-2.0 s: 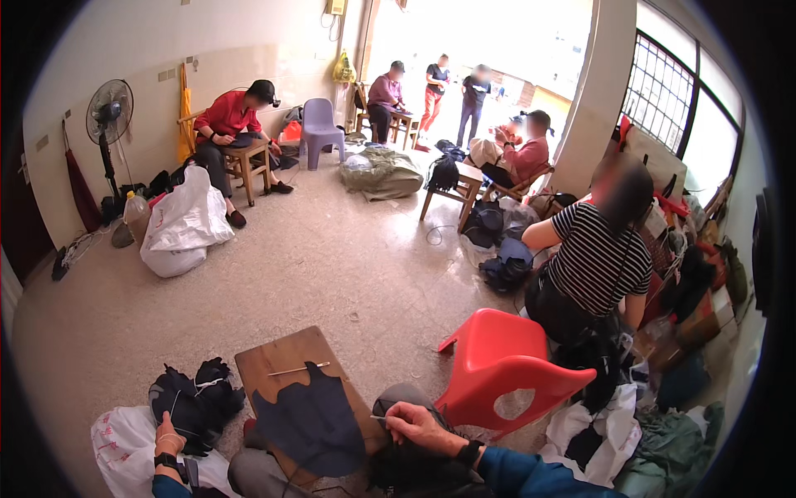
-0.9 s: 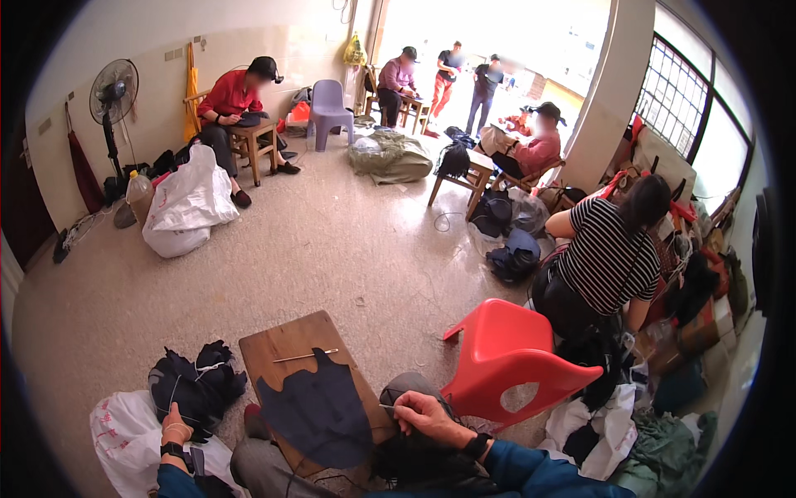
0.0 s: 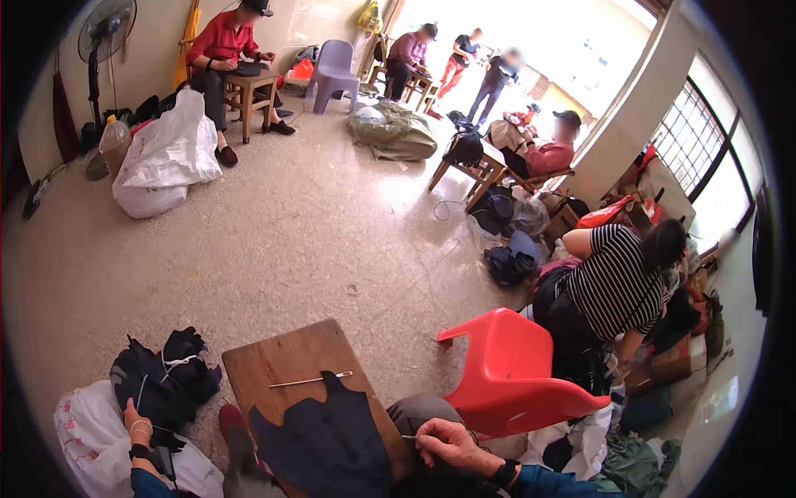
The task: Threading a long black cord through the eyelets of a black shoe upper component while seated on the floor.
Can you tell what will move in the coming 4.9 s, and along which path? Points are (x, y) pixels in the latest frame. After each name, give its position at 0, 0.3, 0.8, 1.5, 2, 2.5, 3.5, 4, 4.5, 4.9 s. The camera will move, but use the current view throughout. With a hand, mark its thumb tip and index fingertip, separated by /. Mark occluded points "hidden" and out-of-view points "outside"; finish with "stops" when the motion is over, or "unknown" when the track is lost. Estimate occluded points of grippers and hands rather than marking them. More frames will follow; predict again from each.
long black cord: hidden hidden (382, 494) (378, 488) outside outside outside outside outside outside
metal lacing needle: (409, 437) (405, 442) outside hidden hidden outside hidden hidden outside outside
left hand: (140, 420)/(128, 399) (181, 415)/(177, 401) outside/(387, 496) outside outside outside outside outside outside outside
right hand: (420, 439)/(417, 441) (417, 442)/(413, 443) outside outside outside outside (482, 459)/(475, 451) (439, 465)/(426, 469) (399, 496)/outside outside

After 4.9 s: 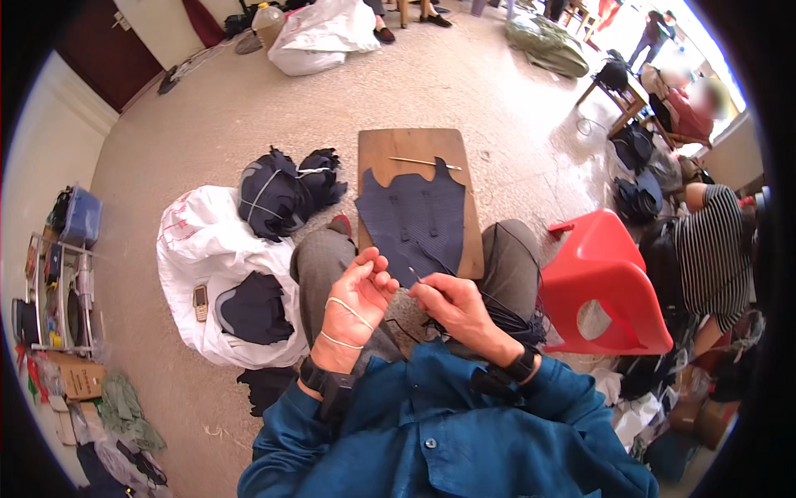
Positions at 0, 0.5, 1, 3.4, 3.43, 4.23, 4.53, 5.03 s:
long black cord: (408, 326) (431, 260) (431, 254) (438, 261) (438, 261) stops
metal lacing needle: (414, 274) (398, 280) (402, 272) (394, 280) (394, 279) (400, 278) (404, 270) (402, 269)
left hand: (368, 262)/(374, 251) (396, 264)/(393, 242) (391, 277)/(392, 271) (383, 278)/(381, 276) stops
right hand: (419, 289)/(412, 293) (399, 289)/(396, 293) (406, 282)/(398, 290) (401, 294)/(398, 298) (401, 294)/(399, 298) (404, 293)/(405, 296) stops

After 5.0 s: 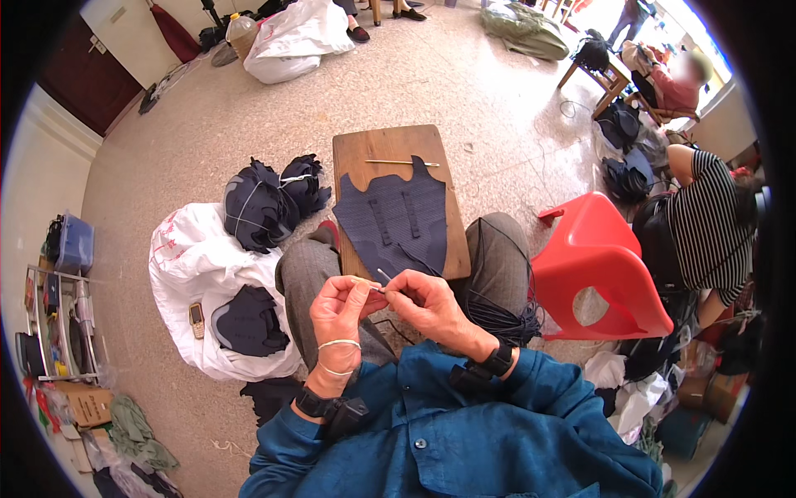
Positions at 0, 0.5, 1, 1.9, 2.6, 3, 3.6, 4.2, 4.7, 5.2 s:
long black cord: (415, 259) (417, 258) (414, 258) (415, 257) (417, 255) (403, 234) (428, 264) (417, 245) stops
metal lacing needle: (384, 275) (390, 270) (385, 269) (388, 269) (561, 141) (437, 215) (446, 217) (423, 231) (416, 229) (409, 227)
metal lacing needle: (366, 283) (370, 282) (369, 281) (371, 281) (232, 177) (363, 217) (402, 248) hidden hidden hidden
left hand: (362, 283)/(363, 282) (363, 281)/(366, 280) (362, 282)/(365, 281) (368, 283)/(368, 282) (230, 177)/(236, 173) (364, 220)/(364, 217) (404, 253)/(404, 248) stops
right hand: (389, 295)/(389, 297) (391, 290)/(390, 292) (387, 291)/(389, 293) (389, 288)/(388, 289) (575, 149)/(557, 157) (448, 211)/(446, 210) (458, 218)/(455, 217) (432, 233)/(432, 231) (425, 230)/(425, 229) (421, 229)/(416, 224)

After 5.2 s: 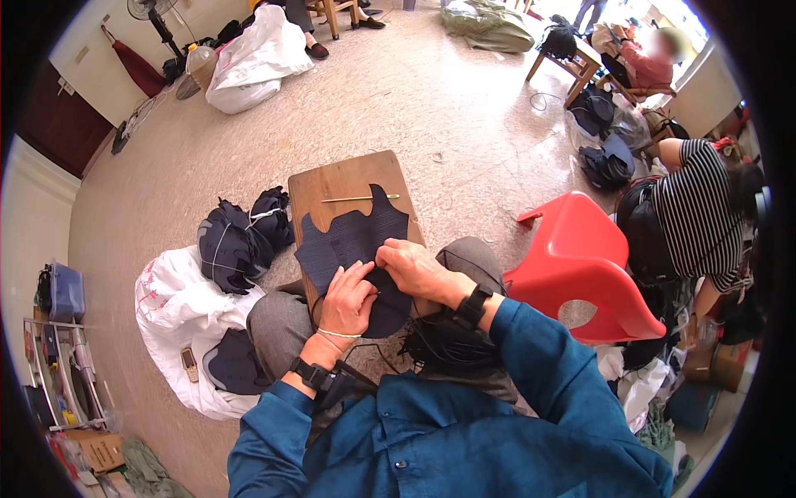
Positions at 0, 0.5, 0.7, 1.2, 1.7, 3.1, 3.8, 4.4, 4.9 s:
black fabric shoe upper: (356, 253) (355, 253) (356, 254) (357, 255) (362, 266) (364, 263) (366, 265) (371, 270) (372, 271)
long black cord: (383, 279) (383, 277) (381, 274) (383, 281) (361, 278) (356, 277) (363, 274) (379, 279) (390, 278)
metal lacing needle: (376, 265) (377, 263) (377, 265) (378, 259) (375, 266) (354, 272) (361, 269) hidden hidden
left hand: (373, 296)/(372, 290) (372, 295)/(371, 289) (372, 295)/(371, 288) (374, 296)/(372, 291) (334, 280)/(333, 274) (341, 279)/(345, 273) (345, 273)/(345, 272) (366, 274)/(363, 274) (376, 276)/(374, 271)
right hand: (389, 266)/(382, 262) (390, 262)/(384, 257) (393, 261)/(391, 258) (387, 257)/(389, 257) (394, 256)/(391, 255) (373, 281)/(361, 270) (378, 269)/(359, 260) (393, 259)/(381, 247) (407, 268)/(396, 259)

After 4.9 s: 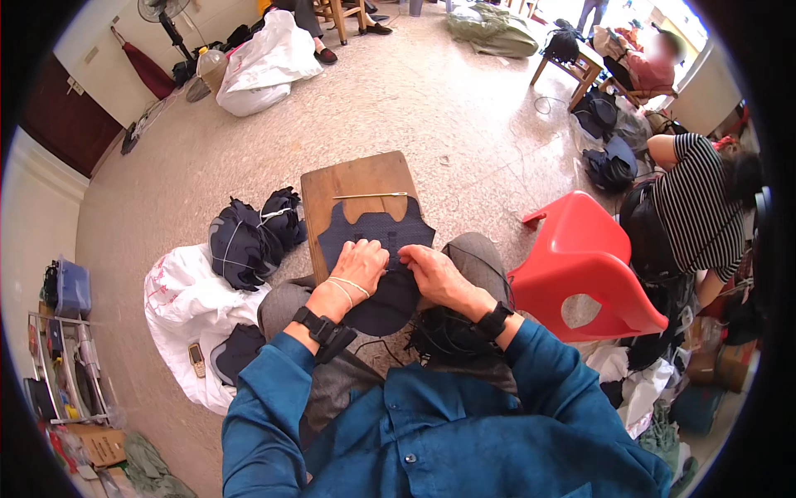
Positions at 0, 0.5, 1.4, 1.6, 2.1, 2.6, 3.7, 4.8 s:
long black cord: (397, 271) (396, 273) (396, 272) (391, 270) (327, 265) (370, 277) (366, 275) (369, 283)
metal lacing needle: hidden hidden hidden hidden (237, 248) (364, 274) hidden hidden
left hand: (383, 270)/(381, 264) (380, 272)/(382, 269) (382, 270)/(382, 267) (374, 269)/(371, 262) (241, 260)/(240, 263) (354, 276)/(350, 272) (357, 275)/(355, 274) (362, 280)/(358, 274)
right hand: (413, 261)/(402, 252) (409, 263)/(401, 253) (409, 263)/(400, 252) (409, 263)/(400, 253) (413, 263)/(401, 254) (392, 271)/(382, 243) (377, 273)/(370, 263) (375, 276)/(372, 267)

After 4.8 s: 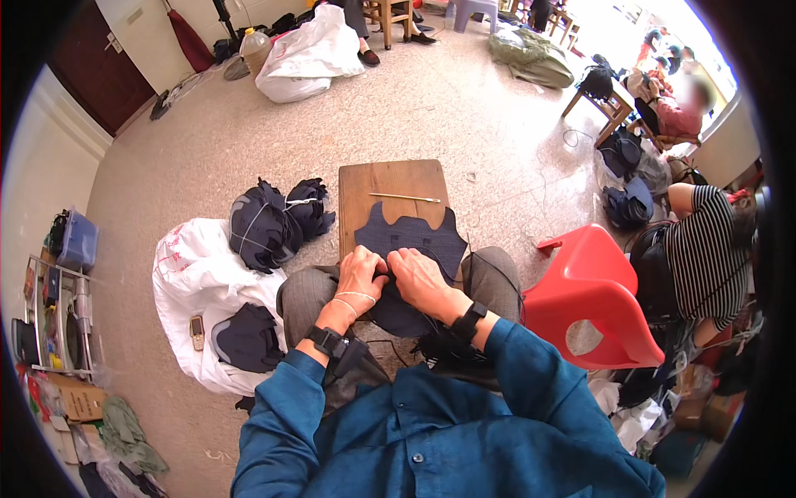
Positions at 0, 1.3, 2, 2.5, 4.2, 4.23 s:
long black cord: (391, 281) (427, 288) (410, 264) (425, 256) (412, 213) (414, 210)
metal lacing needle: hidden (471, 274) (427, 258) (464, 261) (432, 213) (435, 214)
left hand: (384, 277)/(381, 270) (397, 284)/(395, 277) (393, 319)/(393, 316) (393, 287)/(390, 272) (404, 231)/(409, 227) (402, 231)/(407, 227)
right hand: (398, 275)/(396, 266) (485, 290)/(479, 285) (426, 266)/(426, 265) (463, 266)/(457, 268) (430, 229)/(429, 225) (432, 231)/(431, 227)

